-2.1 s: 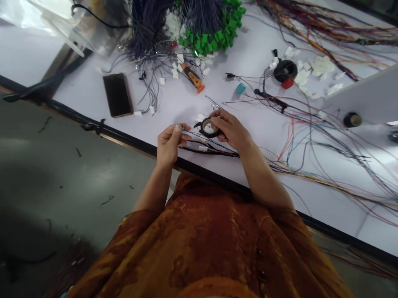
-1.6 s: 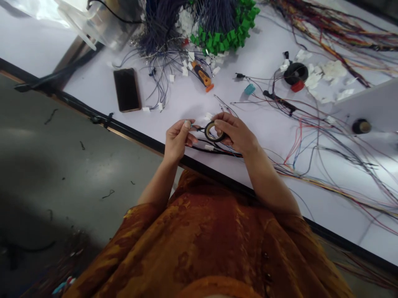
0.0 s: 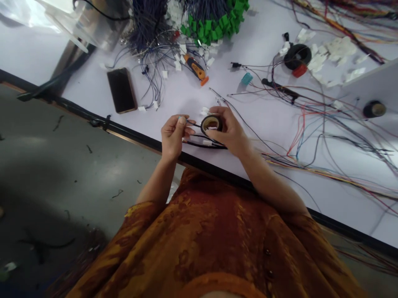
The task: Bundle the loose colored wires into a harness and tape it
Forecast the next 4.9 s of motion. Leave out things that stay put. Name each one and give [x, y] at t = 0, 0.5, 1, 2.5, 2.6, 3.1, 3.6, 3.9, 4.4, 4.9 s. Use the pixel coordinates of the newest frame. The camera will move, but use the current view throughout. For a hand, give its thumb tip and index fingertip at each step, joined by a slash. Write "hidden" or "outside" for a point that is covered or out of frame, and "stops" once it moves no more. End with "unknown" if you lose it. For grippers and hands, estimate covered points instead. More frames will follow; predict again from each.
black tape roll: [211, 126] [207, 120] [213, 131] [231, 133] [231, 134] [229, 131] [236, 130] [229, 132] [240, 136] [232, 141]
multicolored wire harness: [252, 153] [249, 154] [255, 156] [271, 160] [271, 161] [266, 155] [273, 160] [266, 156] [275, 163] [272, 162]
left hand: [183, 116]/[187, 119] [194, 124]/[195, 125] [202, 129]/[201, 126] [217, 131]/[214, 128] [222, 132]/[219, 134] [216, 125]/[219, 133] [217, 127]/[219, 133] [218, 118]/[218, 129] [230, 135]/[225, 136] [231, 136]/[223, 142]
right hand: [205, 132]/[208, 113] [205, 117]/[208, 120] [213, 135]/[212, 121] [230, 139]/[230, 126] [230, 139]/[230, 125] [252, 148]/[248, 147] [240, 127]/[238, 121] [228, 155]/[222, 146] [235, 141]/[241, 144] [228, 143]/[225, 139]

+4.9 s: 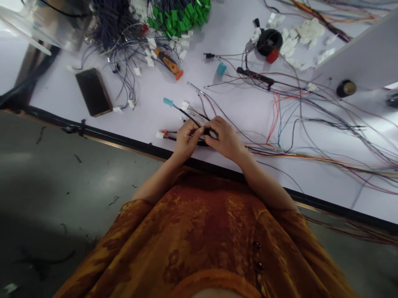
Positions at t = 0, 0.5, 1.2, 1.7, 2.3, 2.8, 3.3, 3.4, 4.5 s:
black tape roll: [211, 132] [223, 125] [238, 117] [246, 115] stops
multicolored wire harness: [249, 149] [237, 138] [233, 139] [237, 141] [227, 141] [225, 146] [229, 145] [230, 144] [255, 144]
left hand: [205, 127]/[200, 135] [199, 120]/[196, 127] [198, 121]/[193, 126] [171, 127]/[170, 131] [181, 122]/[180, 122] [180, 122]/[179, 121] unknown
right hand: [206, 135]/[203, 132] [197, 146]/[199, 154] [218, 115]/[226, 105] [189, 131]/[190, 132] [249, 151]/[243, 148] outside/[393, 120] unknown

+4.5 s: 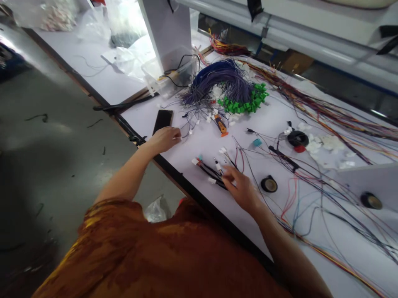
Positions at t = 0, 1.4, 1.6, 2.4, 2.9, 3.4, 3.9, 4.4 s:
multicolored wire harness: [274, 217] [255, 206] [255, 206] [255, 206] [256, 208] [256, 207] [256, 208] [261, 210]
blue and white wires with white connector: [185, 132] hidden [281, 242] [228, 218] [266, 230] [244, 253] [241, 245] [246, 247]
left hand: [181, 140]/[180, 141] [222, 124]/[223, 112] [249, 208]/[264, 193] unknown

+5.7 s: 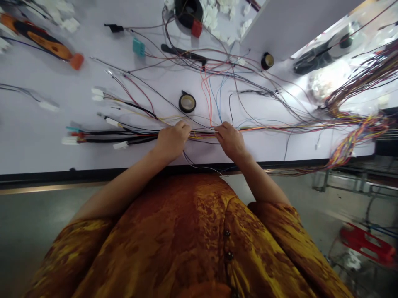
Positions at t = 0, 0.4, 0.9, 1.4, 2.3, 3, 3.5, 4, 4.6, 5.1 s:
multicolored wire harness: [196, 133] [196, 133] [196, 133] [196, 136] [149, 146] [149, 146] [149, 146] [149, 146] [149, 146] [193, 131]
blue and white wires with white connector: [198, 166] [198, 165] [200, 163] [203, 162] [160, 162] [155, 159] [157, 157] [159, 159] [152, 166] [138, 161]
left hand: [187, 133]/[187, 133] [189, 132]/[190, 131] [189, 130]/[189, 130] [189, 130]/[190, 129] [96, 142]/[106, 143] [95, 142]/[108, 149] [97, 143]/[111, 153] [107, 148]/[113, 157] [110, 154]/[112, 160] [91, 150]/[82, 148]
right hand: [216, 132]/[213, 132] [219, 132]/[218, 133] [289, 118]/[252, 133] [312, 100]/[278, 105] [118, 141]/[119, 146] [114, 151]/[123, 154] [110, 157]/[127, 155] [112, 156]/[127, 157] [119, 156]/[125, 163] [181, 142]/[181, 147]

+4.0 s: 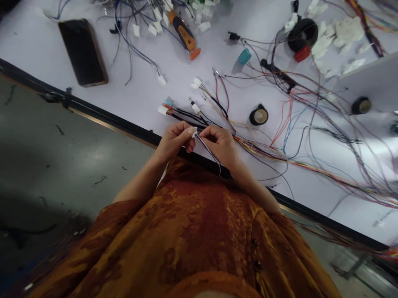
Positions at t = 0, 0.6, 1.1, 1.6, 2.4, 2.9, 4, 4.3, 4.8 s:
blue and white wires with white connector: [213, 153] [212, 156] [220, 152] [237, 156] [272, 165] stops
left hand: [195, 129]/[189, 136] [195, 135]/[189, 139] [178, 124]/[174, 120] unknown
right hand: [195, 137]/[200, 142] [196, 139]/[196, 146] [246, 149]/[242, 154] [311, 140]/[307, 137] [331, 150]/[324, 147] [317, 162]/[310, 159] [349, 155]/[342, 152] [346, 121]/[338, 117] [348, 106]/[341, 108]

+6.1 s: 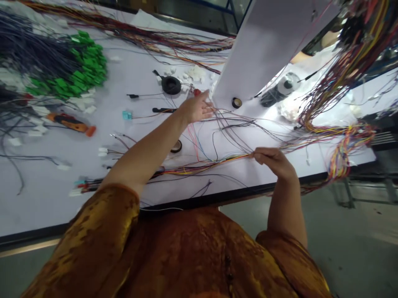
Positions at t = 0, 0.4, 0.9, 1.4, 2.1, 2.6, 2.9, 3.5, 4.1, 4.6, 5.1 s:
dark wires with red connector: [198, 94] [202, 112] [202, 94] [199, 107] [188, 116] [192, 115] [194, 107] [194, 107] [192, 107] [190, 110] [187, 112]
left hand: [209, 90]/[212, 99] [186, 84]/[189, 91] [179, 77]/[184, 75] [191, 84]/[194, 88] [193, 87]/[192, 84] unknown
right hand: [254, 156]/[251, 157] [300, 145]/[294, 153] [319, 147]/[319, 155] [296, 136]/[293, 144] [309, 143]/[309, 150] [276, 149]/[272, 153] [246, 161]/[246, 167] [236, 163]/[233, 165] [254, 134]/[253, 140] [220, 147]/[224, 149] unknown

